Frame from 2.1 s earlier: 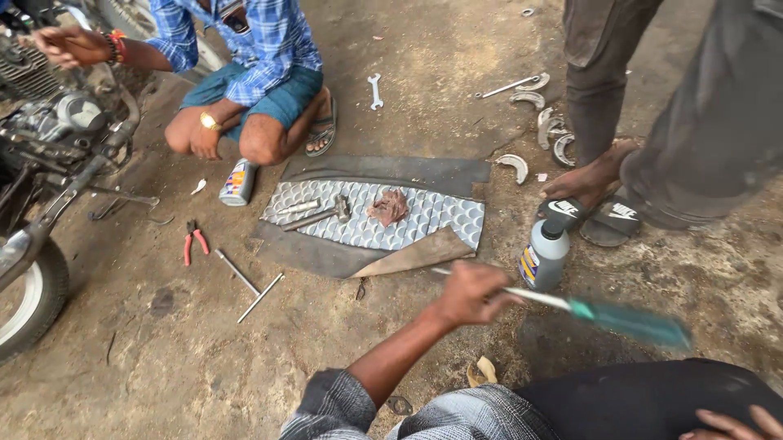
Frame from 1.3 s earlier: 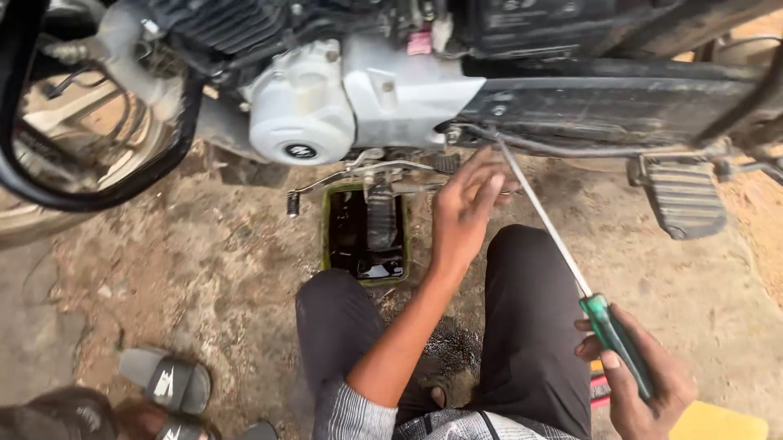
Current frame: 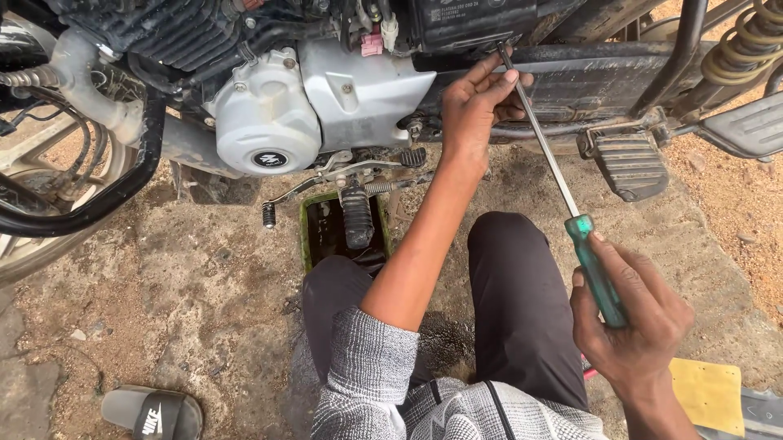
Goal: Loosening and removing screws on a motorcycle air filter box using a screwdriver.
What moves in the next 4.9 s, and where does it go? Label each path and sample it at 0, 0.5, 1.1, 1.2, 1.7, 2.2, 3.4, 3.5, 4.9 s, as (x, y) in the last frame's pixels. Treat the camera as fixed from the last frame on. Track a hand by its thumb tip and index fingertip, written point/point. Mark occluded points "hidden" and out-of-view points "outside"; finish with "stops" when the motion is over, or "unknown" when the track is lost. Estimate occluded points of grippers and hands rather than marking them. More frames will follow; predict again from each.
long screwdriver with green handle: (571, 210) (563, 210) (578, 205) (567, 199) (584, 195) (590, 199) (581, 206) (580, 203) (782, 118)
left hand: (515, 72)/(511, 46) (519, 95)/(533, 76) (581, 218)/(590, 185) (579, 211)/(575, 196) (597, 218)/(600, 202) (594, 225)/(611, 196) (596, 215)/(595, 172) (598, 207)/(589, 175) outside
right hand: (582, 274)/(596, 238) (572, 275)/(589, 227) (590, 303)/(653, 280) (599, 314)/(627, 292) (611, 304)/(650, 308) (640, 300)/(683, 290) (620, 304)/(652, 299) (589, 321)/(647, 289) outside

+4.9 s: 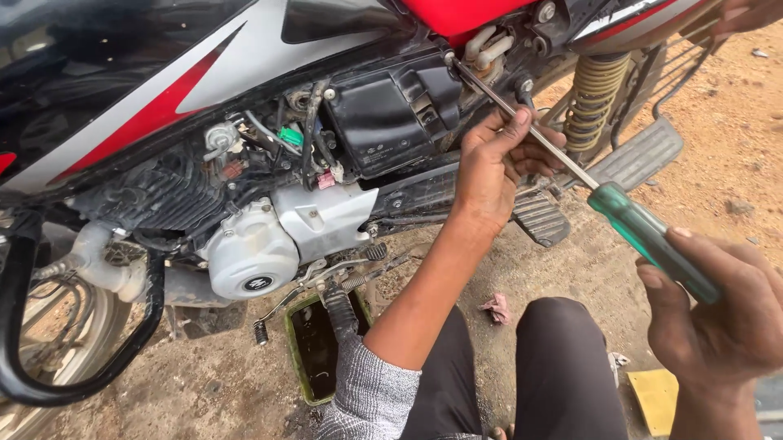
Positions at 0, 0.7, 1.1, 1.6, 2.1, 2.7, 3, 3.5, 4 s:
long screwdriver with green handle: (595, 187) (581, 197) (587, 202) (588, 201) (596, 208) (599, 204) (592, 216) (598, 204) (601, 207)
left hand: (521, 112)/(537, 117) (521, 126)/(536, 128) (618, 246)/(623, 216) (601, 228)/(614, 197) (604, 220)/(614, 200) (608, 225)/(606, 185) (620, 225)/(598, 206) (604, 222)/(599, 193) (609, 225)/(600, 184)
right hand: (649, 259)/(683, 240) (623, 262)/(663, 249) (649, 296)/(671, 261) (645, 317)/(713, 259) (640, 322)/(678, 270) (661, 275)/(647, 258) (635, 302)/(655, 246) (649, 280)/(669, 257) (660, 254)/(655, 263)

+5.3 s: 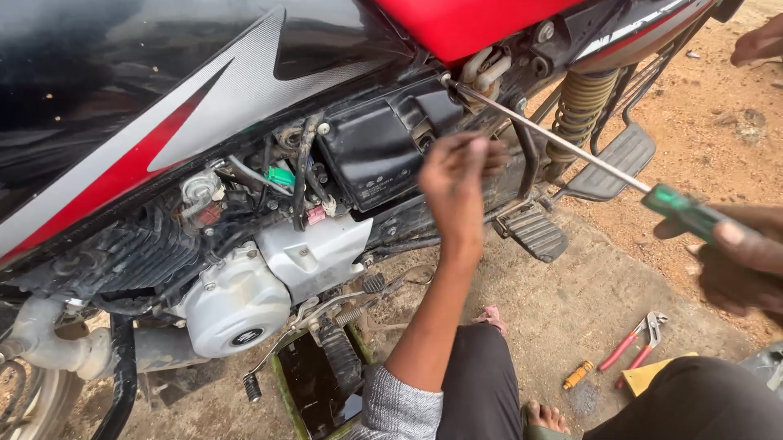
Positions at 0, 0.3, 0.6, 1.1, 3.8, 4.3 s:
long screwdriver with green handle: (639, 186) (602, 219) (614, 230) (627, 207) (542, 187) (566, 195)
left hand: (478, 146)/(480, 140) (401, 170)/(406, 169) (412, 176)/(416, 177) (414, 165)/(421, 168) (487, 158)/(511, 170) (477, 147)/(490, 149)
right hand: (694, 224)/(669, 240) (620, 277)/(626, 234) (642, 282)/(632, 222) (679, 261)/(687, 205) (607, 247)/(609, 209) (597, 243)/(623, 212)

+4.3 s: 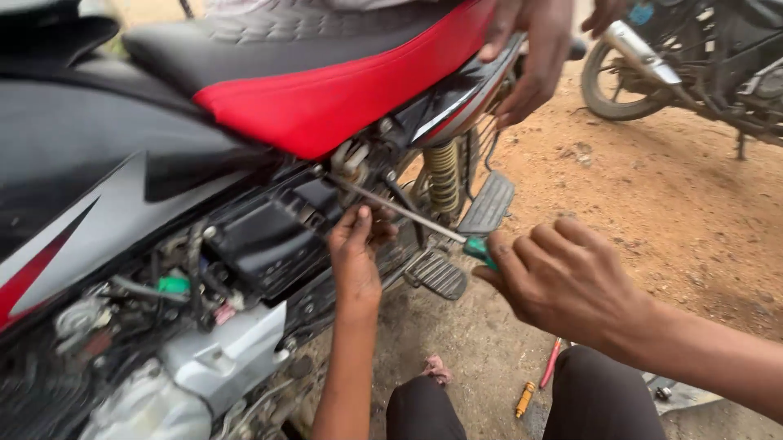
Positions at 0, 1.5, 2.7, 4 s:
long screwdriver with green handle: (453, 236) (372, 308) (365, 313) (299, 364)
left hand: (366, 208)/(380, 207) (244, 250)/(257, 228) (235, 246)/(240, 235) (312, 359)/(286, 374)
right hand: (487, 275)/(500, 242) (434, 350)/(415, 306) (420, 361)/(413, 325) outside/(372, 379)

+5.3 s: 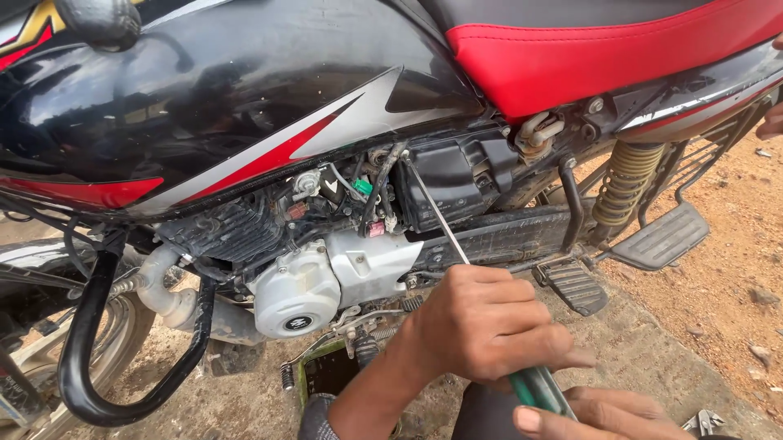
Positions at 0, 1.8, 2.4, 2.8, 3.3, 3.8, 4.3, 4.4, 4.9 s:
long screwdriver with green handle: (492, 313) (476, 302) (478, 290) (489, 298) (483, 305) (496, 298) (491, 291) (490, 291) (496, 287)
left hand: (587, 359)/(547, 343) (557, 370)/(530, 354) (563, 339)/(523, 325) (565, 324)/(530, 323) (578, 327)/(530, 325) (590, 327)/(542, 322) (568, 345)/(561, 331) (586, 341)/(559, 330) (562, 354)/(561, 337)
right hand: (560, 436)/(540, 400) outside (576, 417)/(565, 399) (577, 404)/(575, 390) unknown

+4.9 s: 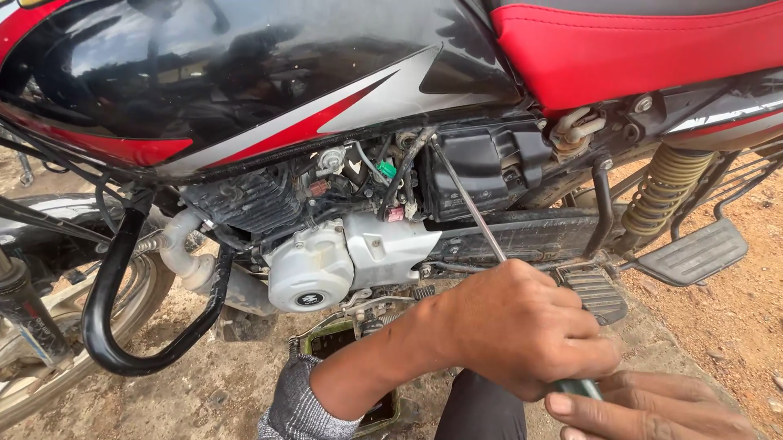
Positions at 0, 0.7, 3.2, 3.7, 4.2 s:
long screwdriver with green handle: (524, 291) (523, 289) (527, 292) (495, 301) (513, 299)
left hand: (589, 369)/(590, 352) (575, 354)/(579, 350) (614, 345)/(576, 354) (601, 319)/(563, 347) (582, 359)/(576, 345)
right hand: outside/(565, 390) (583, 425)/(567, 391) unknown

